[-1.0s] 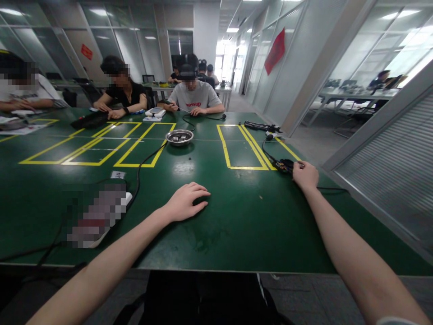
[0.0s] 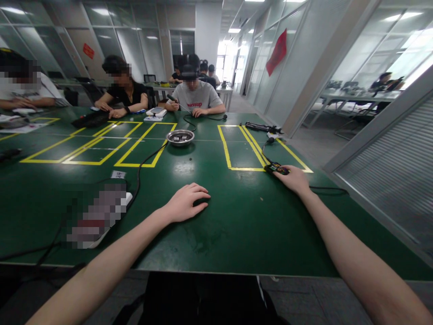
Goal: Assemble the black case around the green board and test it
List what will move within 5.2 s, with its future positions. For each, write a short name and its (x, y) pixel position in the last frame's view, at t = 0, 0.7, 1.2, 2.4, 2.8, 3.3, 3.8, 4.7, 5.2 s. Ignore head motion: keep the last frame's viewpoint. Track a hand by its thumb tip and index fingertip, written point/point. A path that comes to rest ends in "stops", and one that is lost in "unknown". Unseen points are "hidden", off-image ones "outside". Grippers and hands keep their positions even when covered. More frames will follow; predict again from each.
green circuit board with power cord: (277, 169) (216, 204) (218, 203) (211, 198) (211, 197) (210, 198) (210, 197) (209, 210) (212, 203)
black case bottom half: (273, 172) (218, 219) (217, 219) (211, 212) (212, 212) (212, 211) (210, 211) (210, 216) (212, 208)
black case top half: (271, 167) (214, 194) (216, 192) (212, 185) stops
left hand: (206, 204)/(210, 201) (214, 215)/(216, 201) (211, 213)/(217, 197) (199, 205)/(211, 191) (201, 208)/(211, 190) (202, 207)/(212, 190) (198, 196)/(200, 193) (194, 210)/(193, 211) (198, 205)/(197, 207)
right hand: (268, 173)/(271, 171) (221, 203)/(217, 197) (227, 203)/(236, 202) (217, 197)/(227, 201) (217, 197)/(227, 201) (216, 197)/(226, 201) (217, 197)/(228, 202) (216, 209)/(230, 211) (223, 196)/(231, 206)

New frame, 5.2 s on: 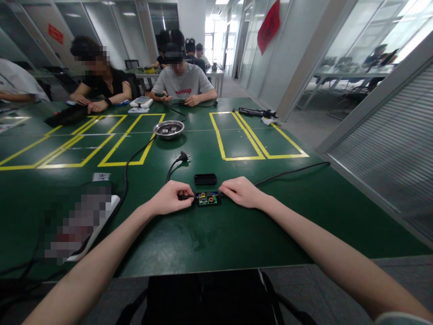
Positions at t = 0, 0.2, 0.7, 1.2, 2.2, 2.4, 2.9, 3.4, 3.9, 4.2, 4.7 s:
black case top half: (206, 179) (206, 179) (206, 179) (206, 179) (206, 182) (207, 184) (208, 185) (207, 185) (207, 187) (211, 197) (210, 197)
left hand: (193, 201)/(192, 203) (193, 201)/(192, 203) (193, 200)/(191, 203) (193, 199)/(190, 204) (195, 186)/(196, 186) (196, 185)/(196, 187) (196, 185)/(195, 186) (195, 185)/(194, 187) (194, 185)/(193, 190) (194, 196)/(194, 200) (193, 196)/(193, 200)
right hand: (218, 190)/(227, 199) (219, 190)/(223, 197) (219, 192)/(230, 198) (219, 192)/(231, 198) (217, 183)/(216, 181) (217, 183)/(217, 183) (217, 184)/(218, 185) (218, 184)/(219, 185) (220, 174)/(221, 188) (217, 188)/(222, 196) (215, 190)/(222, 196)

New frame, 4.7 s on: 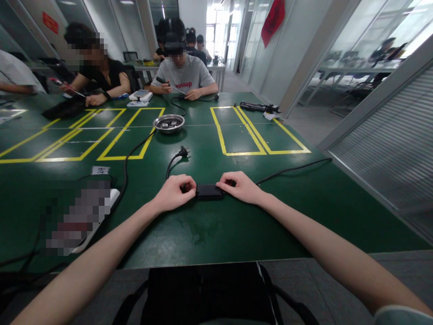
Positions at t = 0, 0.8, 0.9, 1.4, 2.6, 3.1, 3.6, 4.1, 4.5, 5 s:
left hand: (193, 191)/(193, 194) (194, 194)/(193, 194) (194, 194)/(193, 194) (194, 194)/(193, 194) (208, 193)/(202, 190) (211, 194)/(197, 193) (212, 201)/(193, 198) (212, 203)/(195, 198) (213, 200)/(202, 190) (198, 191)/(215, 181)
right hand: (216, 185)/(222, 191) (223, 192)/(224, 192) (222, 193)/(224, 193) (224, 194)/(225, 193) (214, 195)/(216, 192) (213, 196)/(215, 193) (215, 202)/(219, 193) (213, 200)/(219, 196) (212, 197)/(216, 193) (217, 182)/(232, 195)

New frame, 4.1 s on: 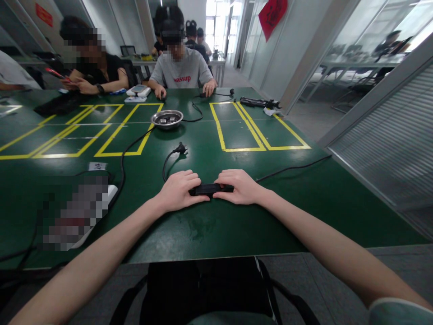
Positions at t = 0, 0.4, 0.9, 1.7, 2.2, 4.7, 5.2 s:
black case bottom half: (211, 192) (210, 190) (215, 194) (212, 189) (212, 188) hidden (293, 151)
black case top half: (211, 188) (210, 185) (215, 188) (212, 184) (212, 184) hidden (290, 147)
left hand: (211, 199)/(194, 194) (211, 196)/(200, 186) (196, 187)/(213, 177) (210, 193)/(207, 183) (211, 193)/(205, 183) (201, 189)/(206, 183) (201, 189)/(206, 183)
right hand: (212, 196)/(218, 192) (210, 193)/(214, 189) (215, 177)/(231, 191) (211, 194)/(214, 189) (211, 194)/(210, 186) unknown

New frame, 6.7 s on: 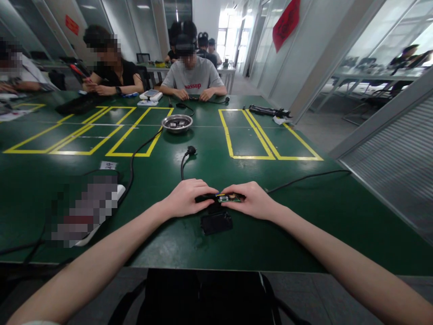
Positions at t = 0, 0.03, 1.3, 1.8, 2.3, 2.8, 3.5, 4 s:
green circuit board with power cord: (229, 197) (229, 197) (226, 197) (222, 201) (220, 197) (218, 195) stops
black case bottom half: (216, 223) (216, 223) (216, 223) (216, 223) (216, 220) (219, 213) stops
black case top half: (212, 205) (212, 205) (212, 193) (215, 187) (219, 183) stops
left hand: (214, 200)/(218, 196) (213, 199)/(218, 195) (205, 196)/(210, 191) (207, 201)/(214, 193) (212, 216)/(219, 188) (216, 207)/(217, 187) (214, 206)/(215, 185) (211, 205)/(215, 187)
right hand: (221, 205)/(219, 198) (221, 204)/(219, 198) (221, 204)/(215, 194) (218, 207)/(214, 201) (227, 198)/(223, 191) (226, 194)/(229, 195) stops

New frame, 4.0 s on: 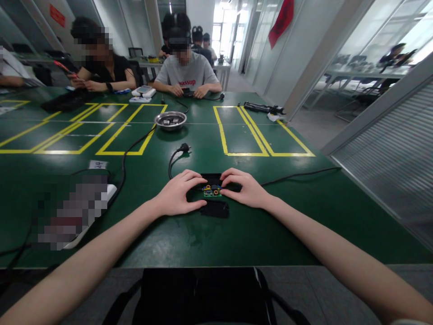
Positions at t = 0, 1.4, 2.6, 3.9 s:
black case bottom half: (214, 209) (215, 204) (212, 197) (212, 195)
left hand: (206, 203)/(209, 185) (195, 191)/(195, 191) (194, 194)/(193, 196) (198, 179)/(198, 180)
right hand: (220, 192)/(223, 192) (229, 189)/(229, 189) (227, 192)/(227, 193) (221, 180)/(222, 180)

